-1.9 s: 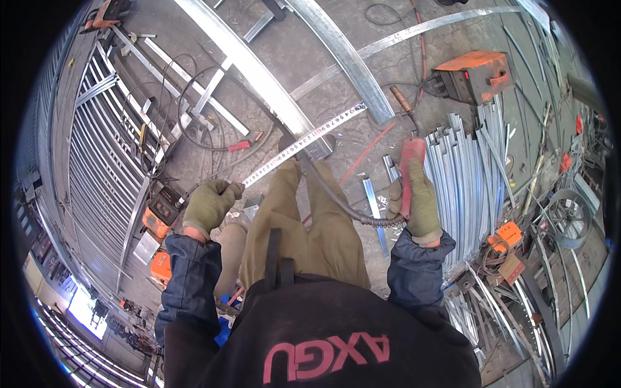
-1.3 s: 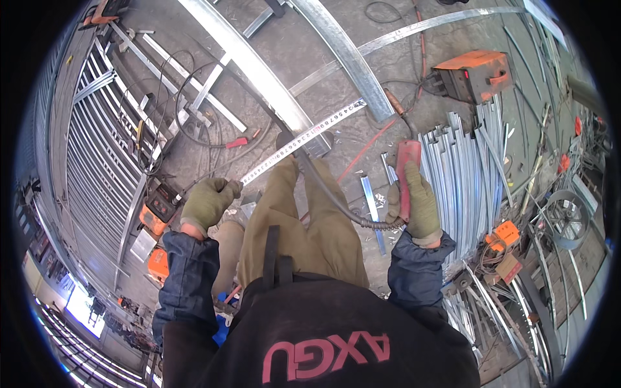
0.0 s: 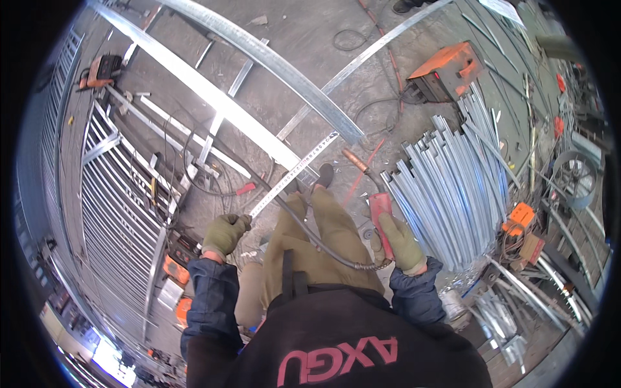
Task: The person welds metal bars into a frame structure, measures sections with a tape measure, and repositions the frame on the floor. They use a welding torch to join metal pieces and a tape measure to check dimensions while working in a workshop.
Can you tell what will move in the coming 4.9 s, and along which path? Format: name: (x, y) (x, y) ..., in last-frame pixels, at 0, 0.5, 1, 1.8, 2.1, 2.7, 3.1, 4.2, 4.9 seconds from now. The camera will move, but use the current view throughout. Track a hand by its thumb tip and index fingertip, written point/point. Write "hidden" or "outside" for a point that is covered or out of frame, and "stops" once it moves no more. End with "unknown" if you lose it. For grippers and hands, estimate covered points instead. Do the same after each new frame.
red-handled welding torch: (380, 206) (353, 191) (373, 179) (365, 189) (368, 185) (374, 181) (370, 190) (377, 186) (375, 187)
right hand: (384, 215)/(370, 233) (353, 197)/(353, 211) (375, 186)/(370, 201) (368, 197)/(366, 211) (368, 193)/(364, 205) (378, 188)/(368, 200) (373, 199)/(367, 213) (379, 195)/(368, 201) (377, 196)/(365, 200)

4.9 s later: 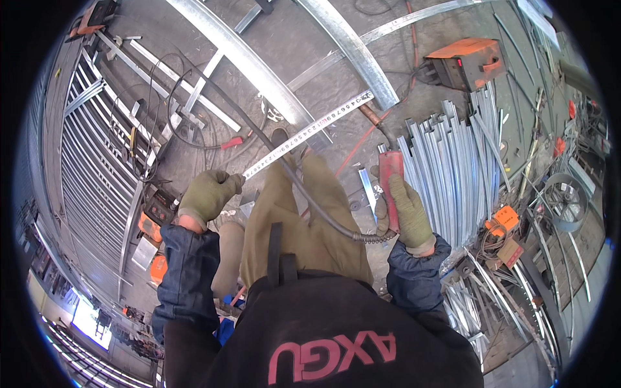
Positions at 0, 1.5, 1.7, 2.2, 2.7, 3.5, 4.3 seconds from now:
red tape measure with white blade: (301, 137) (299, 137) (300, 136) (301, 137) (300, 137) (342, 2) (345, 5)
red-handled welding torch: (391, 166) (391, 164) (391, 163) (389, 164) (391, 162) (377, 156) (361, 171)
left hand: (240, 177)/(233, 190) (239, 178)/(232, 190) (239, 177)/(231, 189) (240, 177)/(231, 190) (239, 178)/(231, 190) (322, 9)/(299, 22) (324, 8)/(299, 22)
right hand: (394, 177)/(375, 178) (395, 174)/(373, 176) (395, 173)/(373, 174) (393, 174)/(372, 175) (396, 172)/(372, 173) (378, 170)/(360, 185) (368, 192)/(345, 199)

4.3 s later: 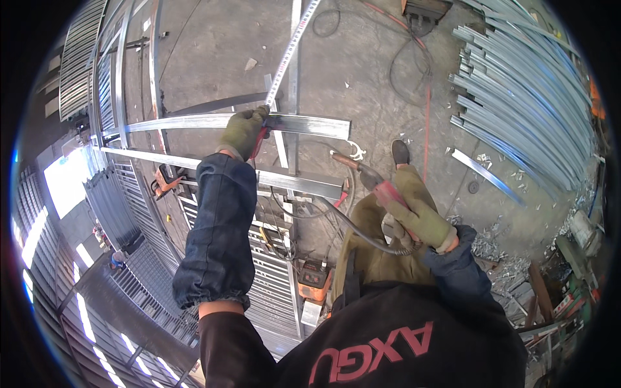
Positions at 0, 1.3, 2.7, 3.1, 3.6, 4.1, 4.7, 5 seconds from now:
red tape measure with white blade: (276, 85) (269, 84) (267, 84) (264, 80) (275, 82) (265, 83) (261, 85) (263, 79)
red-handled welding torch: (381, 188) (323, 193) (307, 182) (307, 184) (309, 183) (309, 186) stops
left hand: (267, 105)/(270, 122) (264, 95)/(265, 111) (263, 92)/(264, 109) (259, 89)/(259, 106) (275, 98)/(286, 101) (261, 92)/(261, 108) (259, 92)/(260, 109) (259, 89)/(263, 103)
right hand: (391, 203)/(388, 215) (327, 204)/(310, 219) (309, 197)/(288, 193) (309, 198)/(289, 194) (309, 197)/(289, 202) (309, 199)/(293, 207) (314, 198)/(295, 202) (318, 196)/(299, 217)

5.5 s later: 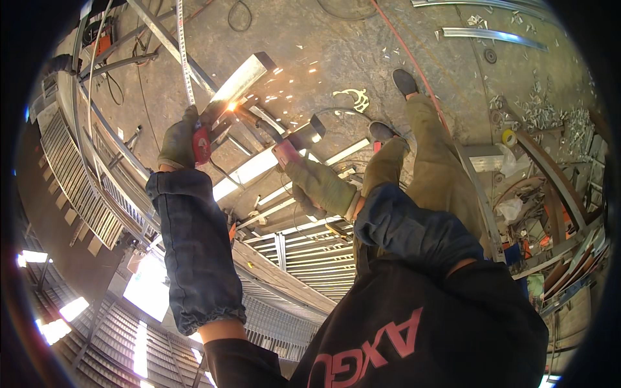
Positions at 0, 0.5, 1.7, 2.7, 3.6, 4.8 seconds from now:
red tape measure with white blade: (191, 97) (190, 100) (190, 102) (313, 167) (347, 121) (326, 236)
red-handled welding torch: (286, 153) (285, 154) (294, 144) (412, 47) (391, 35) (140, 222)
left hand: (193, 100)/(213, 110) (191, 106)/(207, 117) (191, 108)/(206, 121) (326, 226)/(337, 230) (367, 189)/(380, 195) (347, 235)/(352, 228)
right hand: (288, 165)/(286, 182) (288, 167)/(285, 183) (299, 159)/(296, 175) (404, 56)/(385, 60) (381, 43)/(372, 56) (141, 237)/(149, 210)

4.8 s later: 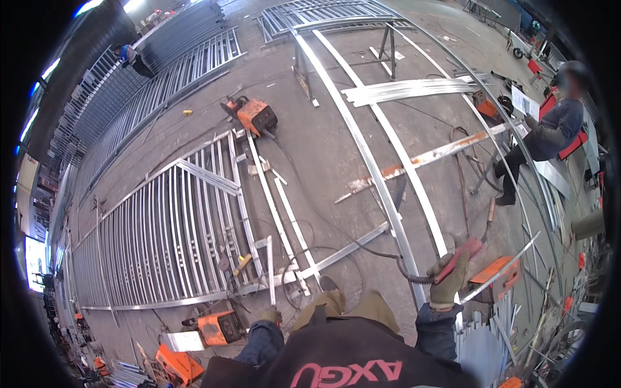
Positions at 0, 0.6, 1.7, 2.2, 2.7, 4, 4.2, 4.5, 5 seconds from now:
red tape measure with white blade: (272, 276) (246, 211) (253, 74) (240, 80) (271, 27) (281, 22) stops
red-handled welding torch: (469, 250) (352, 121) (306, 15) (298, 10) (280, 10) (298, 12) stops
left hand: (277, 302)/(283, 306) (253, 244)/(250, 245) (241, 85)/(241, 90) (226, 83)/(223, 90) (256, 29)/(252, 34) (266, 22)/(262, 26) stops
right hand: (468, 253)/(458, 241) (353, 121)/(347, 129) (302, 14)/(302, 22) (294, 11)/(291, 16) (278, 9)/(275, 14) (295, 10)/(297, 16) stops

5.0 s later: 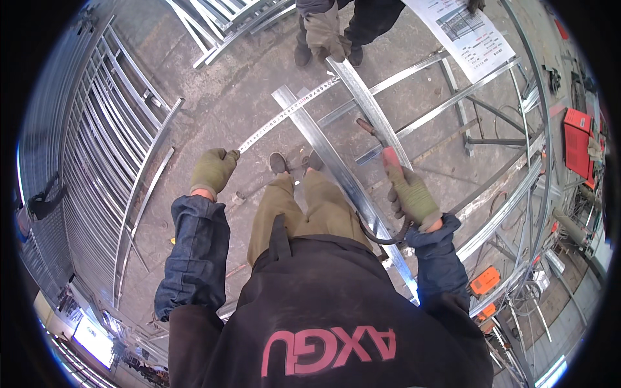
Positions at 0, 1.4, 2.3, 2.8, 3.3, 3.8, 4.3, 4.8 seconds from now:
red tape measure with white blade: (282, 115) (281, 117) (283, 116) (263, 78) (369, 56) (372, 58) (377, 58) (370, 49)
red-handled welding torch: (390, 159) (387, 173) (389, 174) (377, 184) (322, 156) (324, 149) (326, 151) (323, 148)
left hand: (237, 152)/(228, 163) (235, 154)/(227, 167) (236, 153)/(228, 167) (239, 107)/(242, 116) (358, 57)/(348, 61) (362, 58)/(350, 63) (363, 59)/(351, 65) (357, 48)/(346, 53)
right hand: (389, 168)/(388, 177) (385, 184)/(384, 197) (387, 184)/(380, 196) (372, 194)/(354, 200) (319, 163)/(299, 152) (322, 157)/(298, 142) (327, 160)/(299, 150) (321, 157)/(294, 144)

